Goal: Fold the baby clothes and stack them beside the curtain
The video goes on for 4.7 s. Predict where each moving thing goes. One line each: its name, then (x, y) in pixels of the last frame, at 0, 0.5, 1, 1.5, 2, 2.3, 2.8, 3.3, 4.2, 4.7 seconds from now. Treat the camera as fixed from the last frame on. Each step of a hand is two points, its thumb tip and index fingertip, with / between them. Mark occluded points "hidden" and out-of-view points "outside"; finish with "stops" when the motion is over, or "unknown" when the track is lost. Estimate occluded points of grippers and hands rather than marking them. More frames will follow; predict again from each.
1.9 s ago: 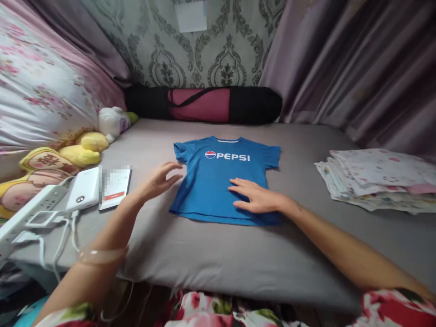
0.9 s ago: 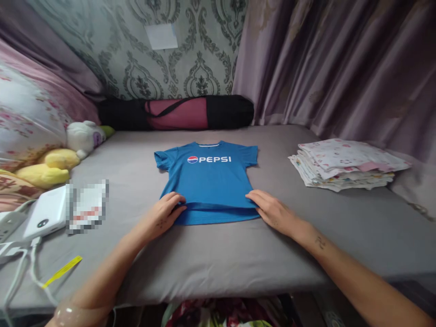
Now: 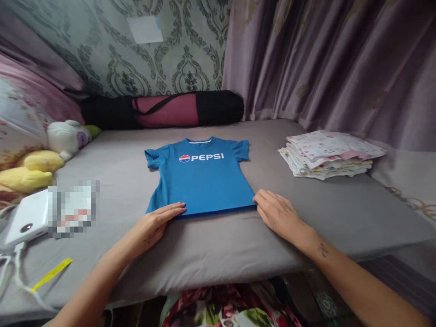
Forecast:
left hand: (168, 221)/(186, 210) (156, 196)/(154, 198) (161, 193)/(156, 202) (153, 197)/(152, 206) (151, 211)/(139, 229) (150, 213)/(138, 234) (148, 212)/(140, 229) (190, 196)/(189, 185) (168, 203)/(170, 190) (202, 193)/(198, 177)
right hand: (261, 204)/(256, 208) (223, 184)/(219, 177) (220, 173)/(224, 162) (159, 174)/(164, 164) (154, 176)/(164, 162) (155, 177)/(163, 163) (156, 242)/(151, 227) (216, 176)/(217, 166) (258, 215)/(248, 203) (206, 158)/(212, 150)

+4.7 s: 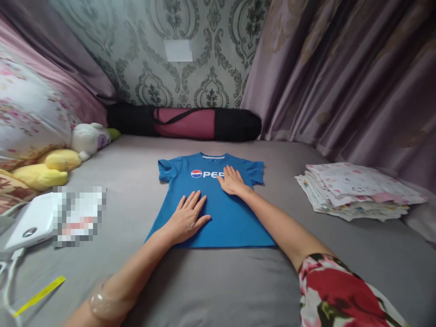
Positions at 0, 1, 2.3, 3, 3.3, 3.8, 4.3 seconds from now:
left hand: (211, 216)/(208, 197) (202, 209)/(195, 191) (202, 207)/(181, 191) (201, 209)/(181, 192) (202, 210)/(185, 192) (193, 207)/(184, 192) (192, 208)/(183, 193)
right hand: (218, 176)/(225, 168) (191, 166)/(195, 159) (179, 161)/(184, 156) (181, 175)/(181, 167) (176, 164)/(176, 158) (186, 183)/(188, 173) (249, 227)/(240, 210)

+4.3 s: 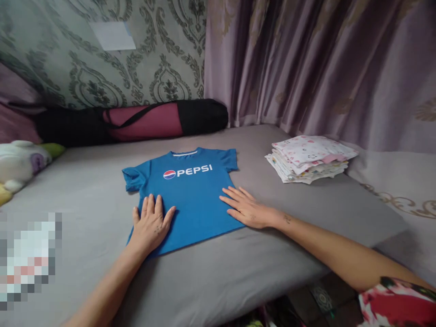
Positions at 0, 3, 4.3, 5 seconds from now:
right hand: (229, 212)/(220, 199) (228, 226)/(224, 227) (228, 238)/(218, 209) (227, 238)/(218, 211)

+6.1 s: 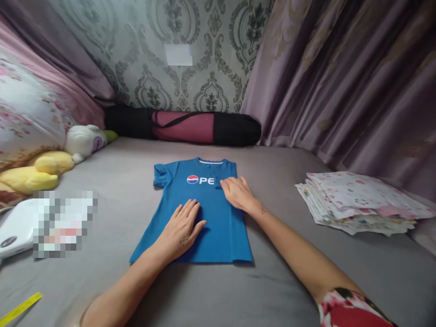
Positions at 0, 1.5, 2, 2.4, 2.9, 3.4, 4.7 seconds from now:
left hand: (205, 223)/(201, 206) (194, 217)/(192, 204) (174, 206)/(172, 201) (162, 205)/(158, 207) (162, 206)/(156, 211) (162, 206)/(158, 213) (166, 209)/(162, 213)
right hand: (221, 184)/(222, 181) (217, 222)/(222, 203) (214, 219)/(219, 207) (209, 172)/(216, 165) (209, 165)/(217, 160) (184, 164)/(187, 161) (155, 178)/(155, 173)

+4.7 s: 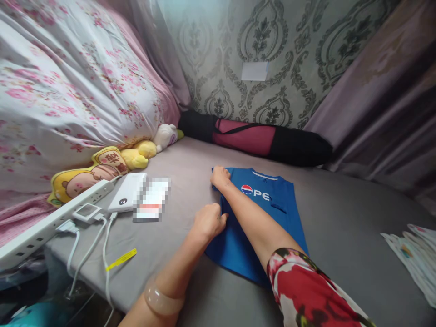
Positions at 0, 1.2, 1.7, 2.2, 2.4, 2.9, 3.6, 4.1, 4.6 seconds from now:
blue Pepsi T-shirt: (253, 223) (270, 231) (270, 230) (268, 230) (267, 230) (268, 231) (265, 230) (268, 228) (271, 230)
left hand: (226, 214)/(220, 217) (252, 227)/(252, 232) (248, 236)/(252, 223) (261, 257)/(253, 220) (262, 260)/(251, 219) (269, 274)/(255, 220) unknown
right hand: (213, 180)/(213, 175) (257, 184)/(258, 181) (259, 177)/(254, 175) (245, 170)/(243, 168) (244, 169)/(242, 169) (235, 177)/(238, 170) (245, 179)/(248, 173) (261, 201)/(255, 198) (262, 187)/(256, 182)

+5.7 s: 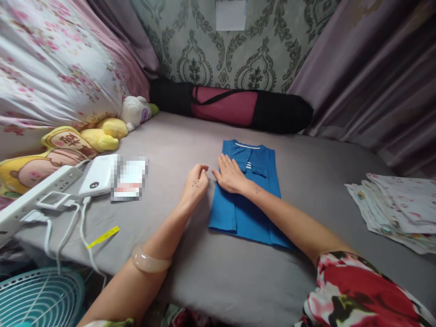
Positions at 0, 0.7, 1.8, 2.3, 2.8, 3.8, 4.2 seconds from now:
left hand: (203, 170)/(209, 168) (206, 172)/(212, 171) (249, 216)/(240, 192) (244, 205)/(238, 189) unknown
right hand: (213, 169)/(219, 158) (201, 207)/(209, 187) (252, 215)/(254, 195) (258, 163)/(253, 170) (251, 149)/(251, 151) (232, 154)/(232, 146) (224, 157)/(226, 149)

